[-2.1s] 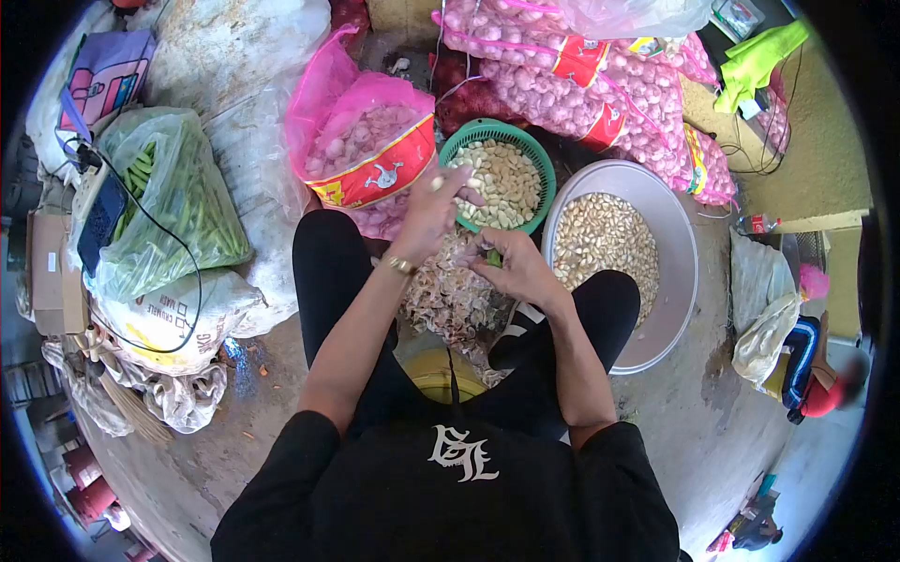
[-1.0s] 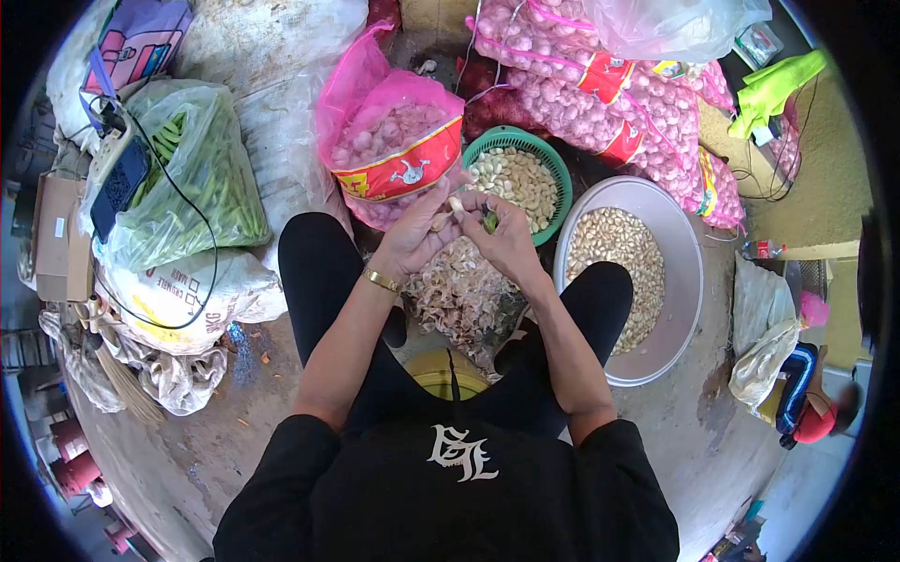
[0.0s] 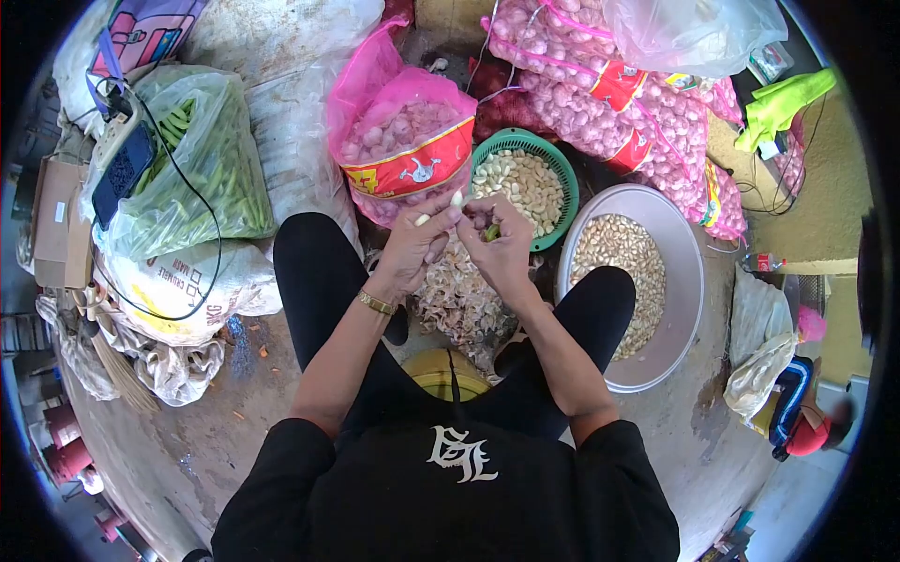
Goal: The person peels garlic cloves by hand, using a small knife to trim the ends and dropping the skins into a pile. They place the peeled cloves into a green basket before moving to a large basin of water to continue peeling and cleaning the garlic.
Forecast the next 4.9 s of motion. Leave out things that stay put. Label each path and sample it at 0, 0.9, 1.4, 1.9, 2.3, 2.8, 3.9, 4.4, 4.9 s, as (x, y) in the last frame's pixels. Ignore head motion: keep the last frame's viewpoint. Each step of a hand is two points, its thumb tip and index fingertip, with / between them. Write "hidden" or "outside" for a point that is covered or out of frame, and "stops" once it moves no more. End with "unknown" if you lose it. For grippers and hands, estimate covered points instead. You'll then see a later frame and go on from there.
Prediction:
small knife with yellow-green handle: (492, 232) (516, 281) hidden hidden hidden (521, 275) (524, 254) (517, 277) (519, 274)
garlic clove: (456, 201) (466, 209) (470, 206) (463, 202) (456, 204) (436, 195) (477, 222) (465, 233) (475, 236)
garlic clove: (422, 219) (424, 218) (440, 223) (436, 217) (421, 210) (397, 208) (433, 245) (425, 244) (437, 249)
left hand: (454, 207)/(464, 196) (457, 215)/(465, 201) (466, 214)/(461, 202) (462, 209)/(457, 197) (459, 212)/(458, 199) (425, 191)/(438, 181) (466, 233)/(471, 215) (462, 247)/(463, 228) (468, 246)/(472, 230)
right hand: (462, 216)/(473, 203) (479, 200)/(465, 222) (476, 200)/(479, 215) (471, 209)/(481, 218) (477, 208)/(476, 222) (470, 274)/(479, 250) (487, 232)/(482, 228) (479, 238)/(473, 241) (480, 237)/(477, 241)

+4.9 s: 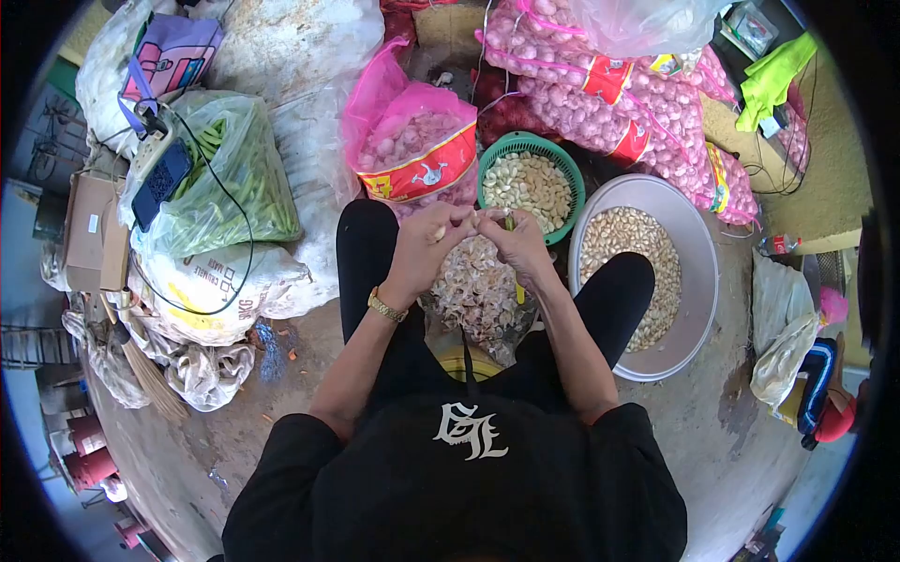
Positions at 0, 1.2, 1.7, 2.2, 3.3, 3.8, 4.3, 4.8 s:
small knife with yellow-green handle: (513, 250) (504, 231) (507, 251) (534, 257) (532, 237) (522, 241) (526, 247) (513, 246)
garlic clove: (471, 219) (469, 217) (468, 219) (497, 224) hidden hidden hidden hidden
left hand: (466, 228)/(468, 214) (457, 222)/(458, 222) (455, 210)/(459, 212) (492, 193)/(489, 198) (493, 232)/(485, 226) (511, 240)/(511, 238) (485, 258)/(478, 246) (496, 260)/(497, 217)
right hand: (475, 218)/(474, 223) (470, 223)/(470, 223) (473, 221)/(470, 220) (503, 226)/(502, 223) (503, 242)/(528, 232) (495, 256)/(506, 239) (506, 249)/(515, 243) (488, 245)/(487, 232)

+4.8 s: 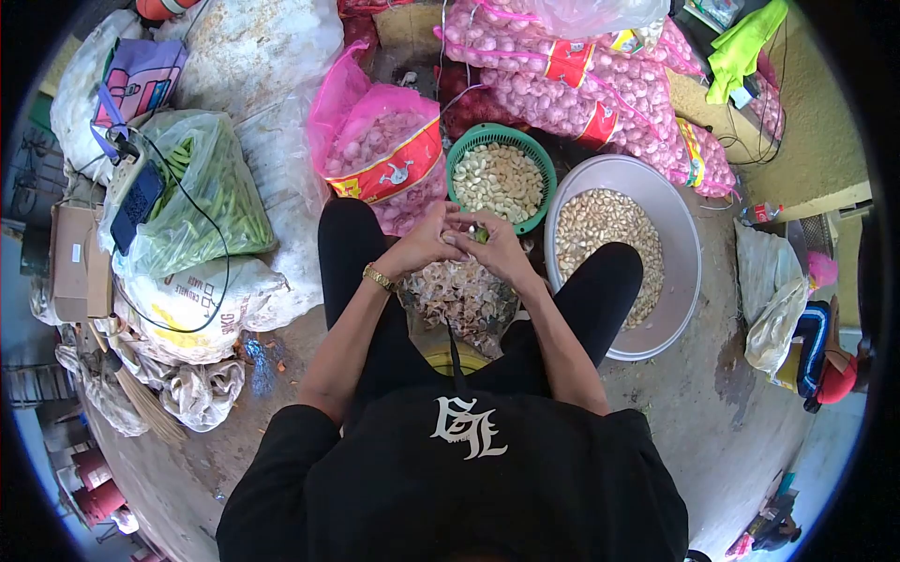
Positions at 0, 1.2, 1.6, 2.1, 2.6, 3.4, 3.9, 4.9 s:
small knife with yellow-green handle: (481, 235) (500, 240) (495, 235) (486, 209) (486, 210) (474, 211) (496, 229) (479, 211)
garlic clove: hidden (452, 201) (455, 201) (462, 201) (463, 204) (452, 209) (425, 190) (434, 200)
left hand: (465, 250)/(464, 208) (439, 202)/(450, 196) (444, 200)/(456, 192) (450, 200)/(465, 193) (454, 199)/(465, 197) (452, 212)/(454, 206) (420, 194)/(425, 181) (430, 207)/(432, 191)
right hand: (455, 237)/(454, 223) (489, 195)/(484, 214) (473, 200)/(472, 203) (467, 210)/(477, 205) (467, 208)/(477, 211) (460, 215)/(472, 211) (459, 232)/(470, 219) (447, 206)/(446, 205)

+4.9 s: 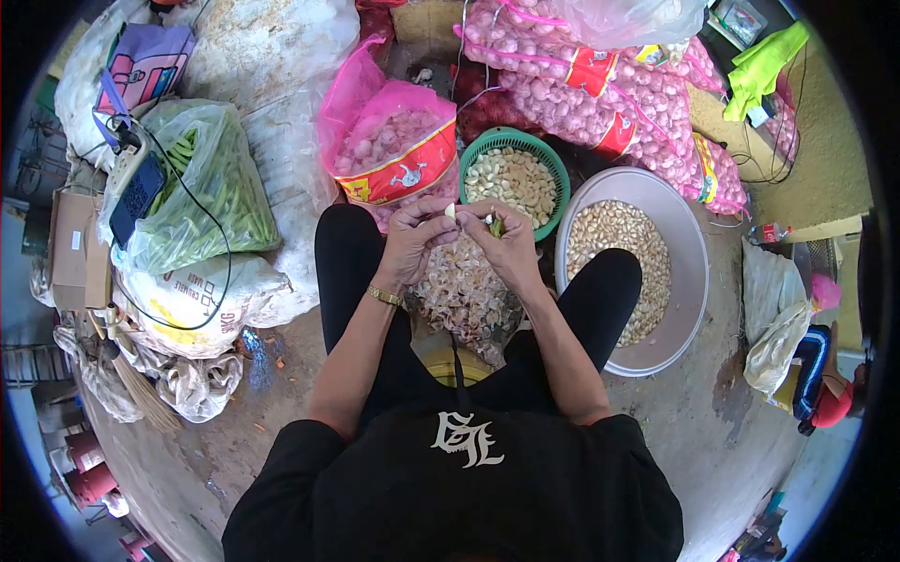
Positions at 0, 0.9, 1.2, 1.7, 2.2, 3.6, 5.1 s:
garlic clove: (450, 211) (452, 205) (431, 196) (440, 201) (465, 220) (470, 230) (455, 220)
left hand: (445, 218)/(448, 201) (446, 205)/(452, 194) (421, 196)/(430, 187) (431, 200)/(443, 198) (452, 215)/(463, 216) (457, 226)/(468, 231) (444, 215)/(453, 214)
right hand: (464, 219)/(463, 217) (475, 206)/(470, 208) (474, 235)/(486, 228) (478, 216)/(478, 211) (464, 238)/(491, 209) (467, 243)/(499, 223) (474, 237)/(481, 225)

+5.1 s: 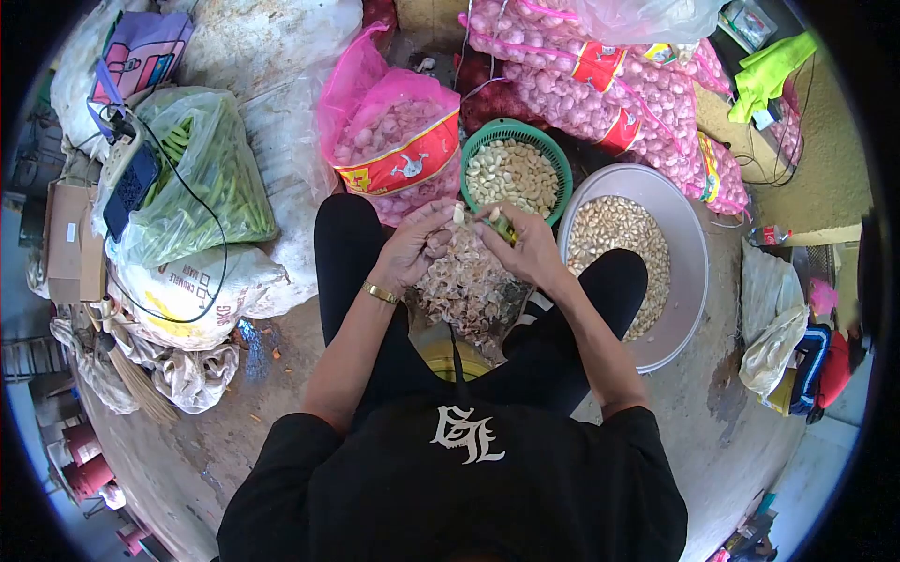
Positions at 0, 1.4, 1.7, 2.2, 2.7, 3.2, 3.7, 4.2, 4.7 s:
small knife with yellow-green handle: (503, 228) (495, 236) (521, 253) (506, 246) (514, 223) (511, 219) (512, 228) (513, 237) (514, 247)
garlic clove: hidden (439, 203) (441, 206) (459, 198) (485, 218) (493, 219) (487, 222) (477, 217) (460, 202)
left hand: (447, 208)/(457, 207) (430, 206)/(432, 189) (432, 206)/(437, 195) (458, 205)/(457, 187) (483, 231)/(479, 215) (487, 231)/(490, 219) (487, 224)/(488, 216) (479, 224)/(477, 211) (454, 203)/(458, 189)
right hand: (478, 232)/(484, 220) (485, 243)/(492, 240) (485, 243)/(506, 244) (482, 252)/(501, 235) (495, 216)/(500, 224) (499, 216)/(502, 235) (492, 222)/(493, 232) (491, 224)/(495, 240) (492, 243)/(504, 234)

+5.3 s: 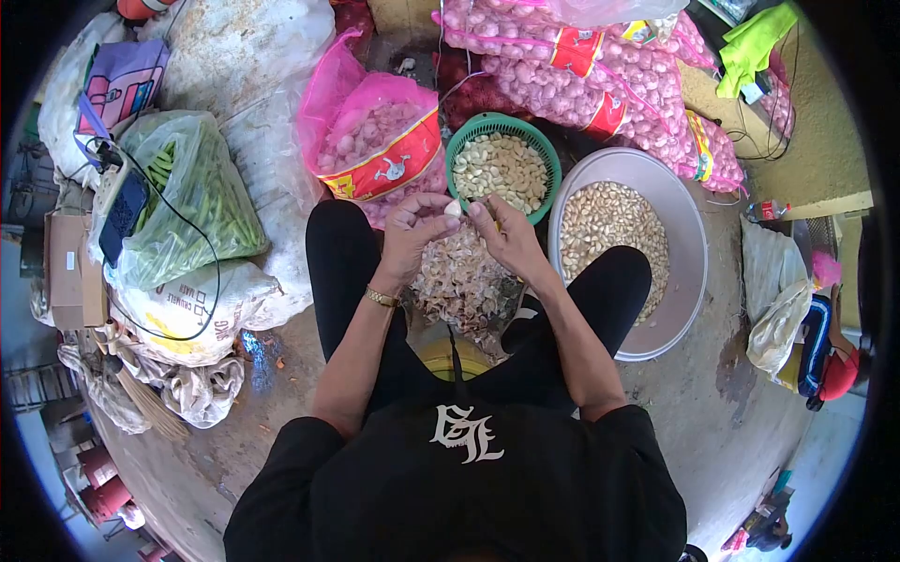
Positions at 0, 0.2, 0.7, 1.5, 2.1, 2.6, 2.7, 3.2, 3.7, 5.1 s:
small knife with yellow-green handle: (492, 219) (492, 220) (487, 216) (478, 211) (489, 245) (492, 237) (491, 231) (495, 226) (490, 218) (497, 211)
garlic clove: (453, 209) (461, 214) (464, 218) (459, 221) (421, 200) (425, 206) (428, 206) (431, 203) (444, 208) (448, 201)
left hand: (450, 219)/(449, 200) (458, 223)/(458, 208) (458, 225)/(463, 214) (461, 221)/(463, 207) (421, 204)/(423, 182) (424, 216)/(418, 192) (428, 219)/(421, 195) (428, 213)/(428, 195) (441, 220)/(436, 204) (444, 205)/(452, 196)
right hand: (474, 208)/(476, 215) (470, 209)/(478, 214) (473, 212)/(472, 235) (464, 219)/(481, 225) (466, 250)/(487, 244) (468, 244)/(485, 227) (468, 238)/(485, 225) (459, 230)/(467, 220) (456, 209)/(455, 208) (470, 197)/(466, 200)

